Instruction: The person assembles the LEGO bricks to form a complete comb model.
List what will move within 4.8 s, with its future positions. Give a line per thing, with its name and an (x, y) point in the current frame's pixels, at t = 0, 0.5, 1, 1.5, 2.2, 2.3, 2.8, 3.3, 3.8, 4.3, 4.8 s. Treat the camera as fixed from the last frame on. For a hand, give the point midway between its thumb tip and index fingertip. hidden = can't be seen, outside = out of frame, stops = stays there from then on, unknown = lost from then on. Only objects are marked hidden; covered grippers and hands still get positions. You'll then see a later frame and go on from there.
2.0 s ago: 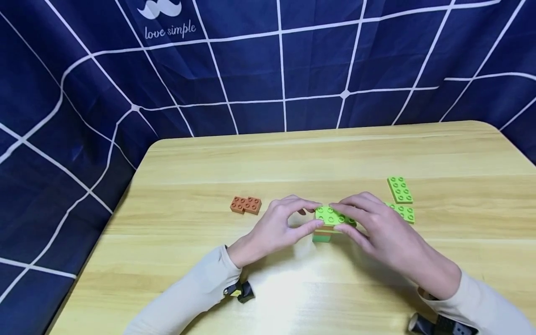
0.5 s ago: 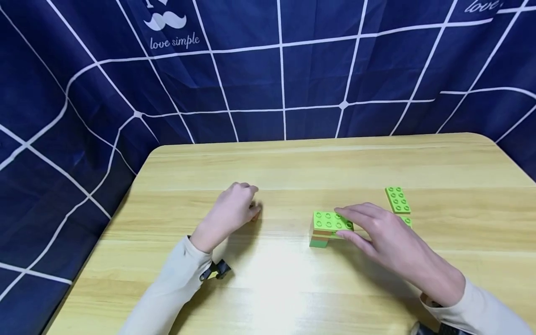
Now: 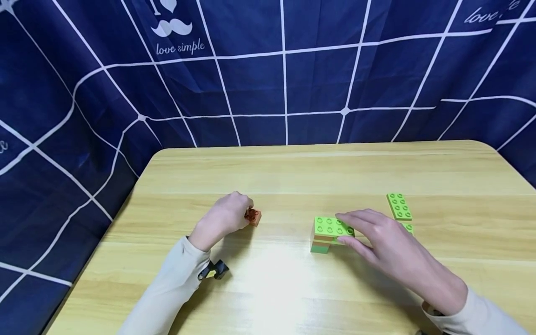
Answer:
orange 2x2 brick: (253, 217) (254, 216) (275, 212) (305, 217) (314, 216) (317, 218) (320, 219) stops
left hand: (251, 220) (253, 220) (278, 217) (311, 218) (320, 221) (322, 223) (326, 222) stops
right hand: (344, 227) (344, 228) (344, 228) (344, 227) (343, 227) (342, 227) (341, 223) (330, 222) stops

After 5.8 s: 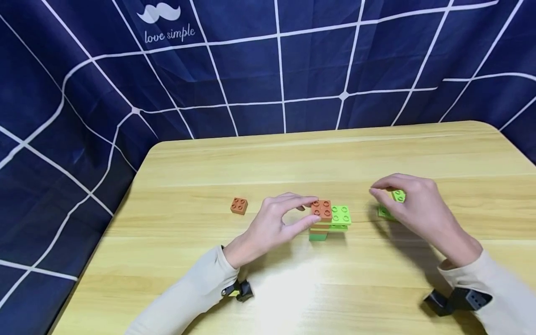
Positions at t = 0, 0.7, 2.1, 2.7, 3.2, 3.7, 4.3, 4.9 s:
lime green 2x4 plate: (399, 195) (398, 190) (358, 194) (335, 207) stops
right hand: (381, 190) (408, 194) (373, 198) (349, 208) (345, 209) (338, 206) stops

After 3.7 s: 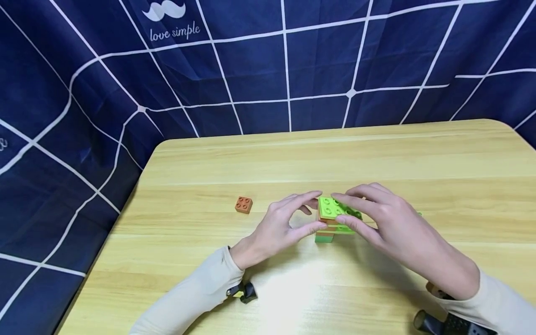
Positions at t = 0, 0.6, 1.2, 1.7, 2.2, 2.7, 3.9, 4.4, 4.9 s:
left hand: (331, 211) (334, 209) (333, 209) (332, 210) (332, 211) (332, 212) (326, 206) (282, 198) (247, 211)

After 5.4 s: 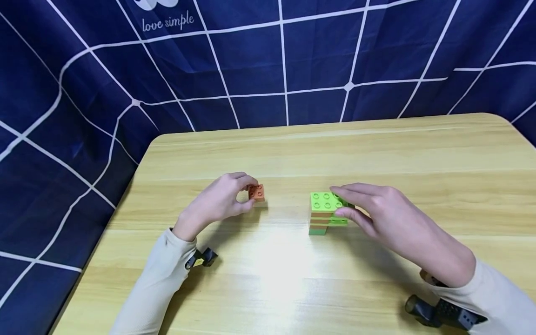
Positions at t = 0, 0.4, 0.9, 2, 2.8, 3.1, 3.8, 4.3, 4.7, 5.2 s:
orange 2x2 brick: (256, 193) (263, 196) (289, 191) (315, 192) stops
left hand: (263, 196) (270, 198) (295, 194) (319, 195) (325, 198) (325, 197) (325, 196) (322, 200) (324, 196) (324, 195)
right hand: (340, 200) (341, 200) (340, 199) (337, 199) (338, 199) (338, 200) (339, 199) (334, 191) (333, 192) unknown

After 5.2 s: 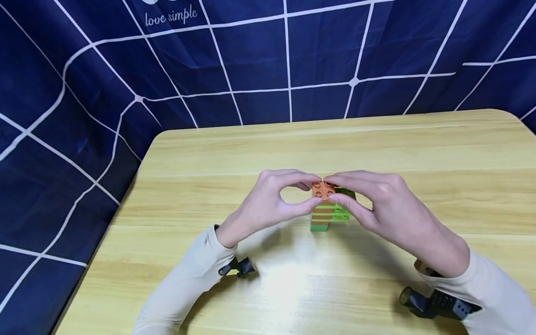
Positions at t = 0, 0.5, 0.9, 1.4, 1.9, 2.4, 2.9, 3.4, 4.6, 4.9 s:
lime green 2x4 plate: (424, 204) (424, 204) (424, 204) (424, 204) (424, 204) (424, 204) (424, 204) (424, 204) (405, 206) (403, 206)

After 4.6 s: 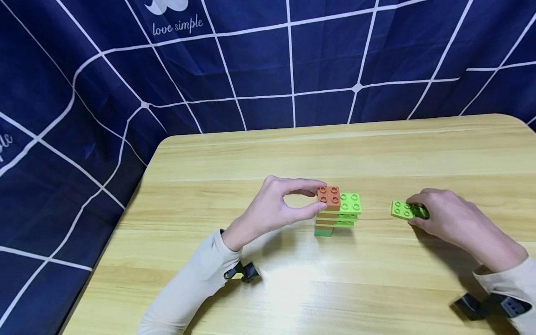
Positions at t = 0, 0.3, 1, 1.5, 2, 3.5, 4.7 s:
lime green 2x4 plate: (410, 210) (408, 210) (402, 198) (398, 190) (391, 184) (363, 179) (343, 192)
right hand: (419, 214) (419, 211) (412, 197) (405, 190) (399, 183) (375, 181) (351, 195)

